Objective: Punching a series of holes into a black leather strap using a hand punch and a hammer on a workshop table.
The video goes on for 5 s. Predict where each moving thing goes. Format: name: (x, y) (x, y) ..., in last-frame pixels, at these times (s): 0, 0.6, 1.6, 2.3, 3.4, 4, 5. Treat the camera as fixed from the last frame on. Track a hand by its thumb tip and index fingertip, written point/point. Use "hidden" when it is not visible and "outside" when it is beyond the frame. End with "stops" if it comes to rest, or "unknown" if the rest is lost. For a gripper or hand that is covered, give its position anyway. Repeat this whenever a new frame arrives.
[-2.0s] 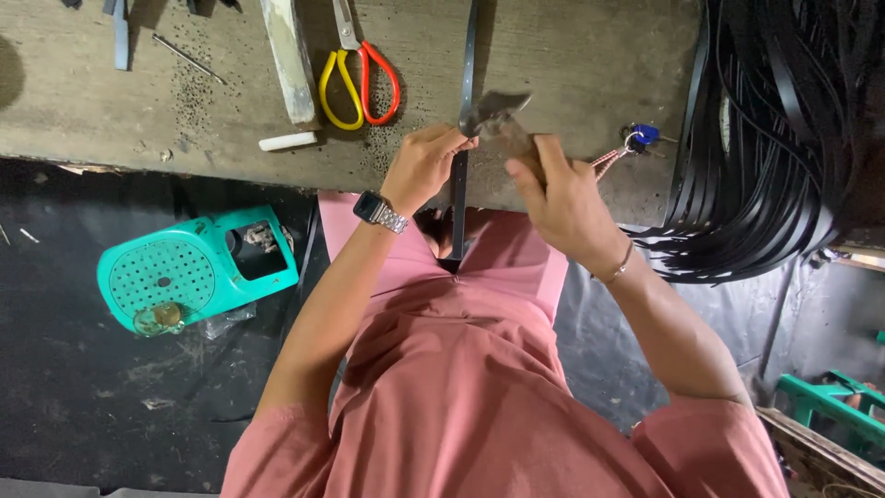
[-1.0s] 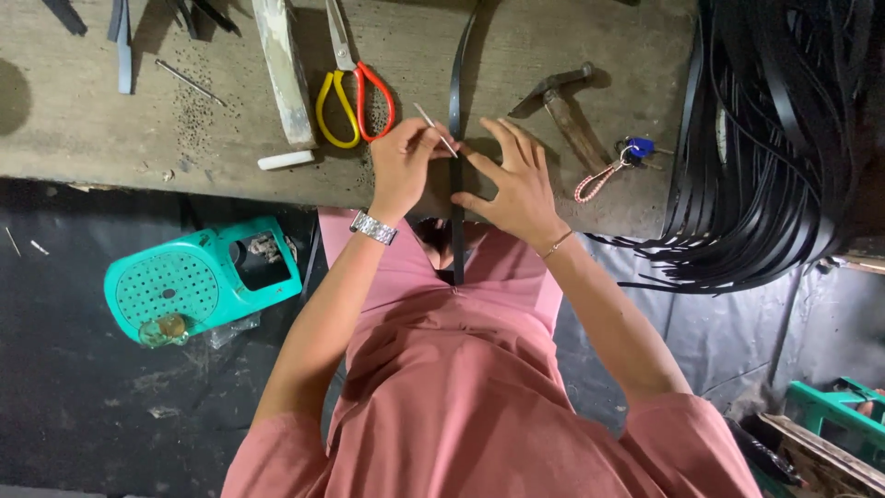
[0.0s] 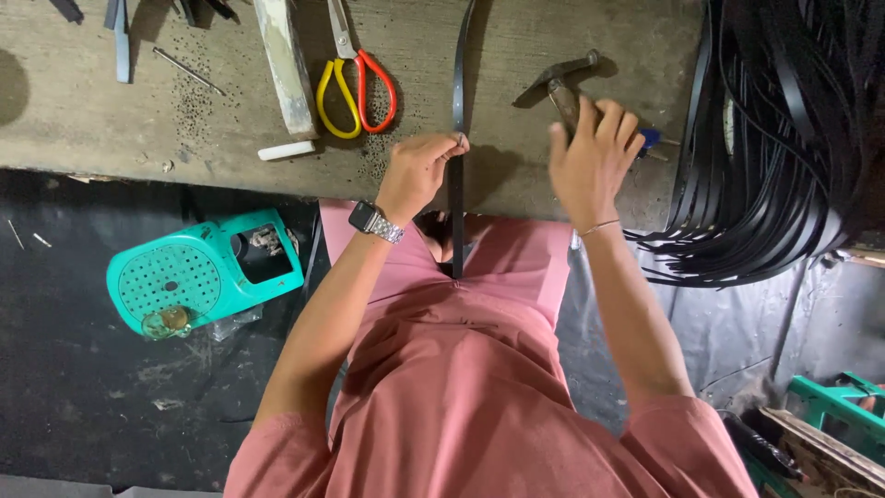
wooden-handled hammer: (571, 107) (519, 141) (579, 102) (579, 102) (576, 98) (510, 137) (581, 101)
black leather strap: (458, 160) (458, 160) (458, 119) (457, 155) (460, 159) (460, 159) (457, 146)
thin metal hand punch: (460, 140) (462, 145) (460, 135) (450, 130) (464, 137) (469, 139) (431, 122)
left hand: (456, 148)/(466, 148) (455, 146)/(463, 156) (455, 143)/(462, 145) (450, 128)/(457, 135) (462, 141)/(462, 151) (465, 144)/(460, 153) (428, 118)/(440, 128)
right hand: (553, 123)/(580, 98) (525, 174)/(539, 158) (449, 174)/(461, 132) (445, 194)/(471, 150) (564, 122)/(580, 117) (508, 166)/(526, 146) (450, 182)/(463, 139)

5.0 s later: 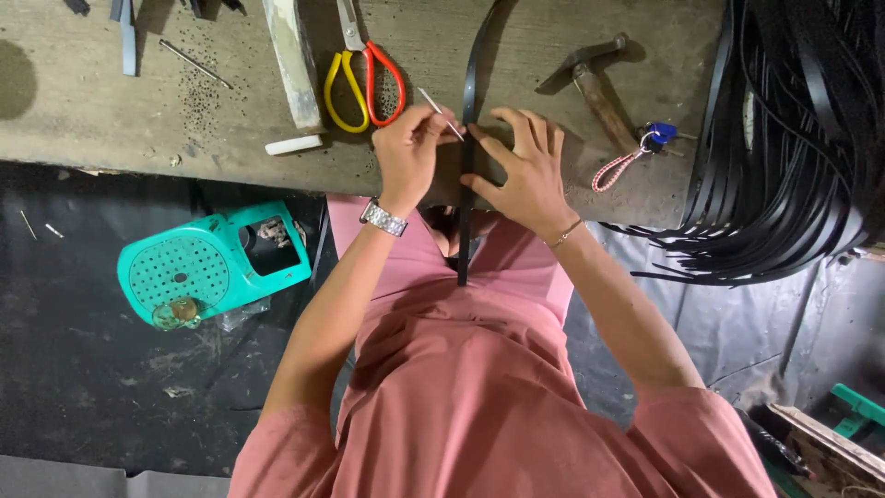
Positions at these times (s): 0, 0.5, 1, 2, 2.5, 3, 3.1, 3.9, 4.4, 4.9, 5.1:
wooden-handled hammer: (596, 95) (596, 95) (596, 95) (517, 144) (586, 93) (586, 93) (586, 93) (586, 93) (581, 96) (508, 143) (561, 155)
thin metal hand punch: (441, 113) (458, 121) (467, 125) (473, 140) (475, 133) (425, 96) (440, 109) (456, 123) (464, 129) stops
left hand: (438, 110)/(450, 120) (459, 118)/(464, 127) (467, 131)/(471, 136) (468, 139)/(469, 150) (465, 135)/(476, 142) (428, 102)/(444, 112) (436, 106)/(448, 113) (453, 120)/(461, 126) (460, 138)/(469, 135) stops
right hand: (459, 176)/(473, 131) (459, 186)/(478, 144) (477, 170)/(500, 125) (509, 164)/(536, 159) (537, 123)/(551, 84) (463, 166)/(474, 129) (458, 171)/(474, 135) (463, 176)/(471, 135) (564, 113)/(594, 89) (509, 163)/(525, 143) (533, 175)/(547, 148)

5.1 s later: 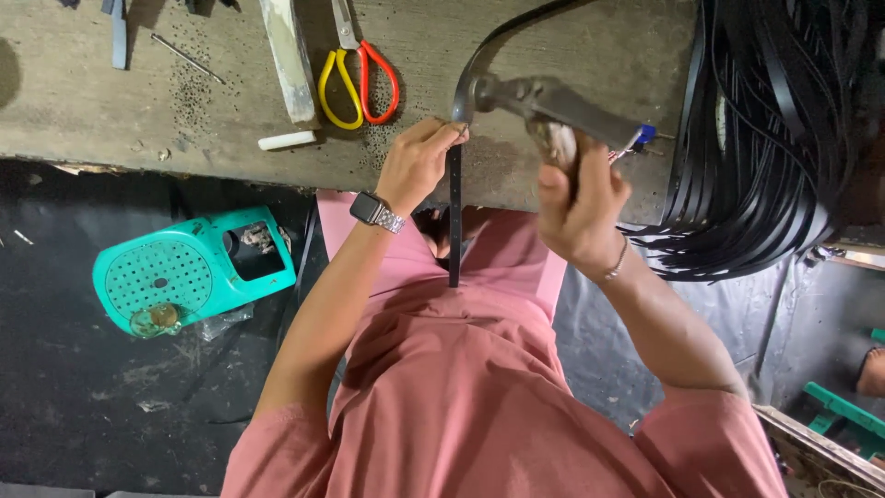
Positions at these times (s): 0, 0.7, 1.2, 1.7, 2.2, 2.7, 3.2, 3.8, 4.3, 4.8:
wooden-handled hammer: (557, 138) (567, 93) (567, 93) (567, 93) (567, 93) (567, 93) (567, 93) (567, 93) (567, 96) (536, 119)
black leather strap: (455, 152) (455, 152) (457, 127) (455, 126) (460, 119) (458, 113) (464, 111) (472, 108) (461, 127) (461, 127)
thin metal hand punch: (462, 131) (463, 128) (418, 101) (437, 114) (428, 108) (437, 113) (442, 115) (447, 117) (457, 123) (461, 124)
left hand: (452, 132)/(460, 139) (454, 131)/(462, 136) (419, 101)/(434, 113) (438, 112)/(447, 120) (429, 107)/(438, 117) (439, 113)/(447, 117) (445, 115)/(453, 118) (445, 117)/(455, 123) (447, 131)/(460, 129) (449, 127)/(459, 131)
right hand: (528, 164)/(539, 141) (497, 141)/(505, 105) (445, 170)/(454, 136) (444, 171)/(462, 137) (446, 174)/(465, 125) (447, 174)/(460, 122) (449, 177)/(459, 129) (448, 176)/(460, 128) (546, 115)/(576, 87) (516, 146)/(530, 138)

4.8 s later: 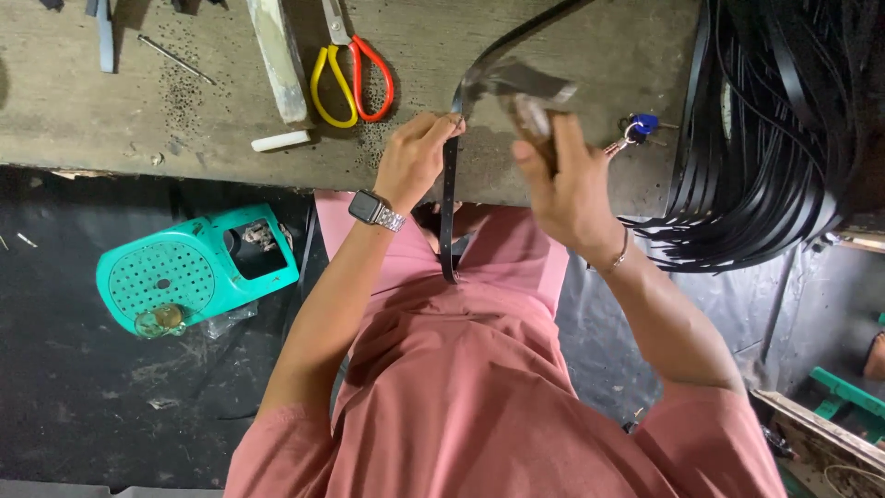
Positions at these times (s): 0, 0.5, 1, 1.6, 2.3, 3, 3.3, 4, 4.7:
wooden-handled hammer: (534, 118) (507, 121) (572, 89) stops
black leather strap: (451, 144) (451, 144) (451, 144) (450, 113) (447, 108) (447, 117) (462, 121) (463, 124) (456, 121)
thin metal hand punch: (458, 122) (457, 121) (458, 119) (408, 101) (445, 145) (453, 181) (448, 180) (432, 112) (426, 112)
left hand: (446, 125)/(456, 128) (448, 126)/(456, 130) (445, 126)/(456, 129) (406, 100)/(421, 109) (444, 156)/(447, 158) (455, 192)/(452, 193) (450, 184)/(450, 190) (432, 109)/(436, 112) (427, 107)/(432, 106)
right hand: (514, 145)/(529, 135) (507, 147)/(523, 132) (502, 124)/(509, 82) (438, 166)/(456, 122) (458, 64)/(471, 84) (449, 156)/(444, 127) (456, 167)/(458, 127) (447, 165)/(455, 117) (443, 168)/(452, 115)

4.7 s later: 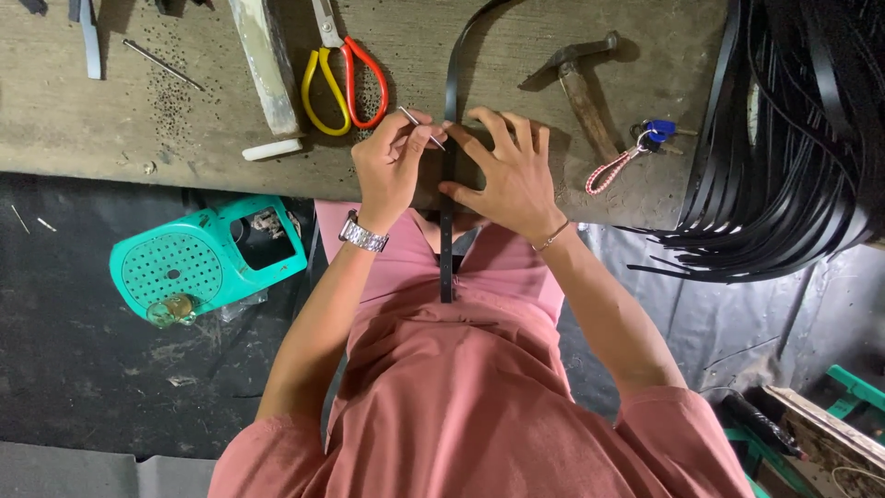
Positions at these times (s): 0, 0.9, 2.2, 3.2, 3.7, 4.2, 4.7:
wooden-handled hammer: (582, 95) (582, 95) (506, 151) (583, 98) stops
black leather strap: (449, 145) (449, 155) (451, 168) (451, 168) (453, 124) (452, 136) (452, 138)
thin metal hand punch: (422, 127) (435, 133) (455, 146) (453, 137) (423, 106) (437, 108) (439, 110)
left hand: (422, 122)/(428, 120) (445, 133)/(450, 136) (454, 145)/(454, 155) (457, 142)/(459, 151) (425, 101)/(433, 103) (442, 105)/(449, 110) (440, 106)/(452, 114)
right hand: (441, 183)/(451, 127) (437, 184)/(453, 130) (500, 191)/(515, 155) (469, 153)/(467, 110) (442, 169)/(457, 110) stops

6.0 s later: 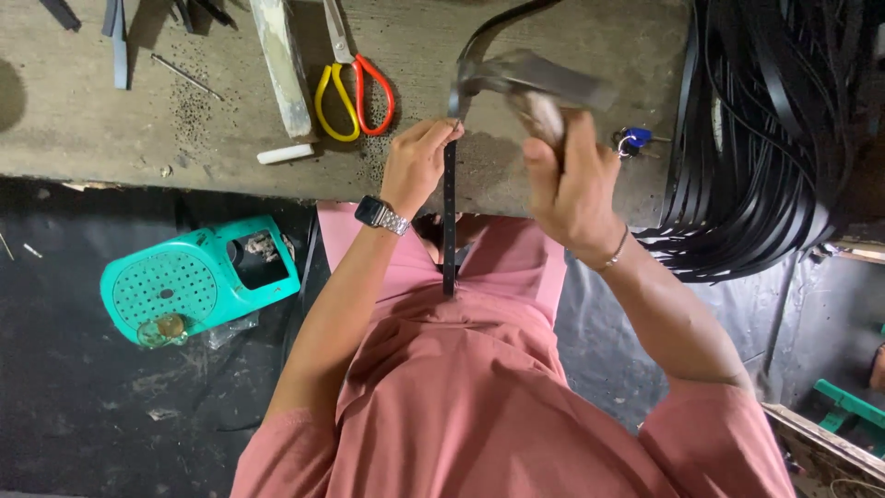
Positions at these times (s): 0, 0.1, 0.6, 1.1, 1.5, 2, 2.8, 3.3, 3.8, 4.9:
wooden-handled hammer: (543, 113) (504, 117) (557, 89) (558, 105) stops
black leather strap: (451, 149) (451, 149) (451, 149) (450, 140) (460, 137) (471, 138) (571, 122) (447, 87) hidden hidden
thin metal hand punch: (456, 126) (457, 126) (458, 123) (388, 96) (425, 119) (429, 145) (429, 145) (429, 145) (429, 145) (430, 167)
left hand: (449, 128)/(457, 137) (450, 129)/(460, 136) (452, 135)/(462, 126) (387, 95)/(401, 103) (419, 134)/(415, 125) (469, 176)/(472, 178) (543, 251)/(526, 225) (97, 40)/(74, 102) outside (287, 164)/(278, 164)
right hand: (519, 142)/(538, 136) (505, 150)/(533, 139) (548, 112)/(563, 93) (443, 159)/(465, 130) (464, 144)/(467, 135) (480, 151)/(482, 139) (556, 250)/(550, 263) (720, 102)/(717, 131) outside (437, 177)/(432, 169)

